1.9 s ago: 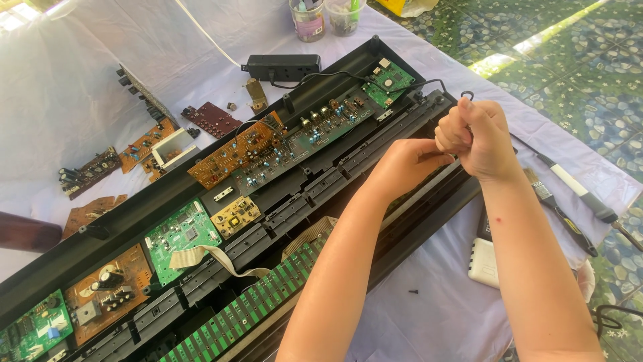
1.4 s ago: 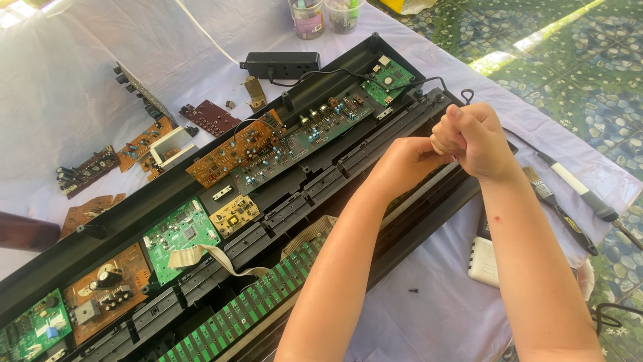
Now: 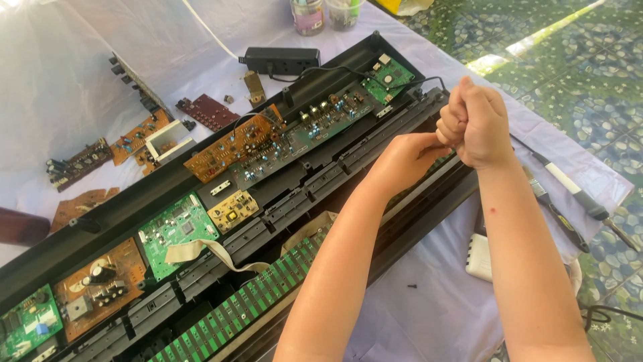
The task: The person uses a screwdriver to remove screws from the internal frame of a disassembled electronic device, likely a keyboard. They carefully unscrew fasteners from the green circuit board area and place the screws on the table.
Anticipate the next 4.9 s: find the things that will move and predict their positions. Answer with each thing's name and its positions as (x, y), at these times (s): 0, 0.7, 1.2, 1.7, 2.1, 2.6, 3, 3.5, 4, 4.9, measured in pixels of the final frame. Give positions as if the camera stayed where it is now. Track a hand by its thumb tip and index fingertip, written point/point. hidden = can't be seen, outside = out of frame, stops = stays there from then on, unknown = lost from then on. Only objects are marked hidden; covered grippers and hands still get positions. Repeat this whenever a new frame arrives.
right hand: (468, 76)/(468, 121) (468, 97)/(455, 117) (458, 87)/(462, 138) (488, 93)/(459, 117) (446, 89)/(465, 129) (464, 91)/(451, 128) (461, 80)/(450, 125) (473, 93)/(453, 132) (443, 84)/(453, 136) (473, 83)/(459, 135)

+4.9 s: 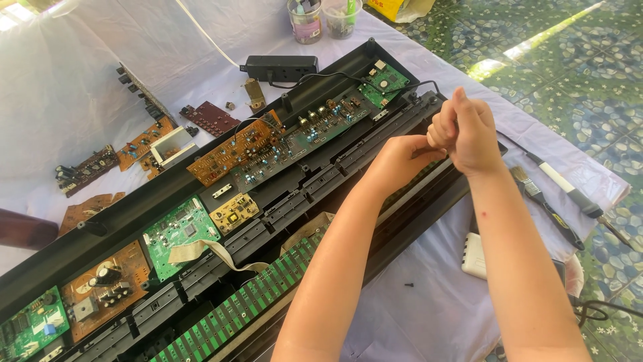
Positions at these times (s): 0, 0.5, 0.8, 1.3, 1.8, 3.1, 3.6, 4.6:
right hand: (463, 85)/(452, 135) (445, 100)/(435, 118) (459, 93)/(438, 125) (450, 83)/(443, 132) (457, 93)/(436, 111) (450, 93)/(460, 136) (452, 101)/(441, 118) (447, 108)/(441, 106)

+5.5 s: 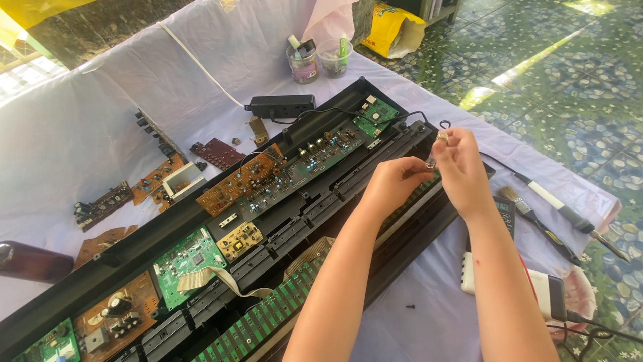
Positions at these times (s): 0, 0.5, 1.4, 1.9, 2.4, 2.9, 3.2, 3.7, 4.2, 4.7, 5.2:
clear-handled screwdriver with brass cap: (434, 157) (431, 159) (435, 158) (435, 157) (438, 155) (438, 151) (435, 155) (433, 154) (428, 156) (416, 149) (407, 144)
left hand: (426, 178)/(427, 173) (433, 180)/(433, 175) (428, 177)/(430, 168) (430, 178)/(426, 174) (428, 175)/(428, 173) (426, 170)/(432, 170) (430, 177)/(425, 173) (430, 173)/(430, 168) (433, 171)/(423, 171) (432, 162)/(419, 165) (429, 158)/(415, 159)
right hand: (437, 138)/(434, 136) (427, 151)/(431, 128) (431, 149)/(441, 133) (429, 150)/(442, 129) (431, 155)/(444, 130) (440, 152)/(449, 123) (425, 152)/(440, 131) (465, 152)/(456, 139) (423, 187)/(426, 188) (425, 186)/(421, 184) (424, 187)/(421, 185)

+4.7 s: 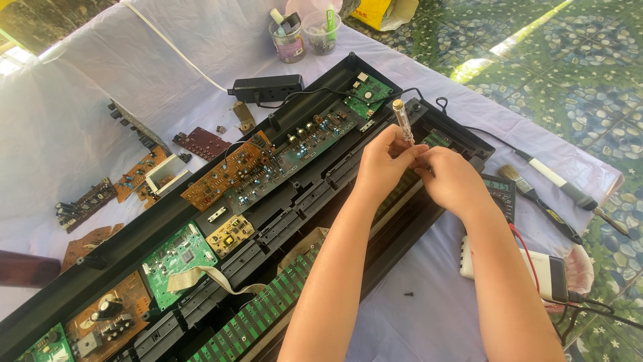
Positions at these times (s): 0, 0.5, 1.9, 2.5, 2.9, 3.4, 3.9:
clear-handled screwdriver with brass cap: (408, 134) (398, 129) (394, 125) (386, 124) (411, 123) (326, 203) (342, 209)
left hand: (425, 147)/(412, 150) (422, 142)/(408, 144) (417, 139)/(406, 141) (407, 140)/(403, 136) (430, 155)/(428, 141) (325, 229)/(320, 221) (315, 218)/(326, 221)
right hand: (419, 172)/(415, 170) (418, 173)/(415, 171) (427, 170)/(426, 163) (403, 311)/(394, 305) (426, 281)/(428, 275) (312, 217)/(316, 209) (333, 214)/(334, 206)

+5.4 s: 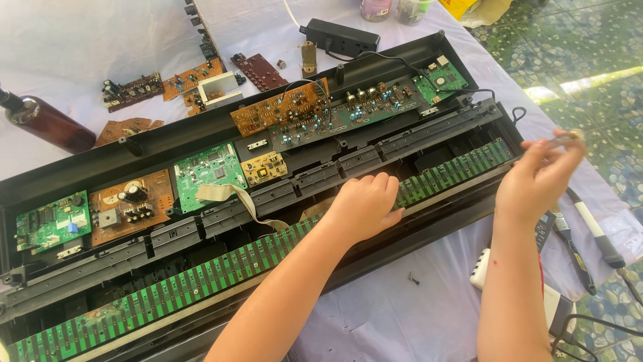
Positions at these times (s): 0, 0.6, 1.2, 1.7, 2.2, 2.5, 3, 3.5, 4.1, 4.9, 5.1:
clear-handled screwdriver with brass cap: (548, 146) (544, 162) (463, 164) (411, 184) (414, 187) (405, 195) hidden hidden (409, 200) (412, 188) (412, 185)
left hand: (400, 206)/(385, 191) (399, 206)/(385, 190) (372, 193)/(386, 193) (362, 200)/(376, 197) (360, 180)/(381, 179) (414, 209)/(429, 172) (404, 192)/(426, 194) (410, 199)/(426, 194) (411, 197)/(428, 194) (402, 197)/(419, 183) (413, 198)/(421, 174)
right hand: (543, 145)/(556, 129) (553, 158)/(553, 157) (467, 157)/(471, 150) (408, 184)/(411, 175) (408, 190)/(410, 179) (399, 205)/(393, 199) (400, 214)/(389, 195) (396, 205)/(390, 186) (390, 209)/(395, 187) (407, 203)/(401, 188) (402, 212)/(401, 192)

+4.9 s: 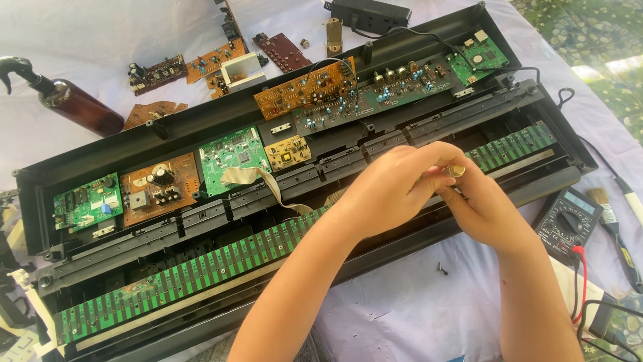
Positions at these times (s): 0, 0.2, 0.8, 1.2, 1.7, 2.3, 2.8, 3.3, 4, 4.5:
clear-handled screwdriver with brass cap: (448, 173) (448, 169) (446, 173) (439, 169) (436, 177) (433, 173) (442, 188) (426, 172) (435, 165) (437, 161)
left hand: (440, 182)/(459, 167) (451, 183)/(461, 158) (441, 182)/(470, 162) (443, 178)/(442, 164) (442, 188)/(457, 172) (437, 185)/(447, 166) (428, 190)/(467, 174) (439, 181)/(432, 164) (437, 172)/(439, 158) (430, 170)/(455, 149)
right hand: (440, 189)/(434, 172) (435, 197)/(434, 177) (441, 191)/(443, 166) (420, 192)/(423, 175) (433, 195)/(435, 162) (420, 200)/(419, 170) (431, 195)/(426, 190) (421, 192)/(421, 178) (425, 194)/(422, 179) (429, 190)/(431, 169)

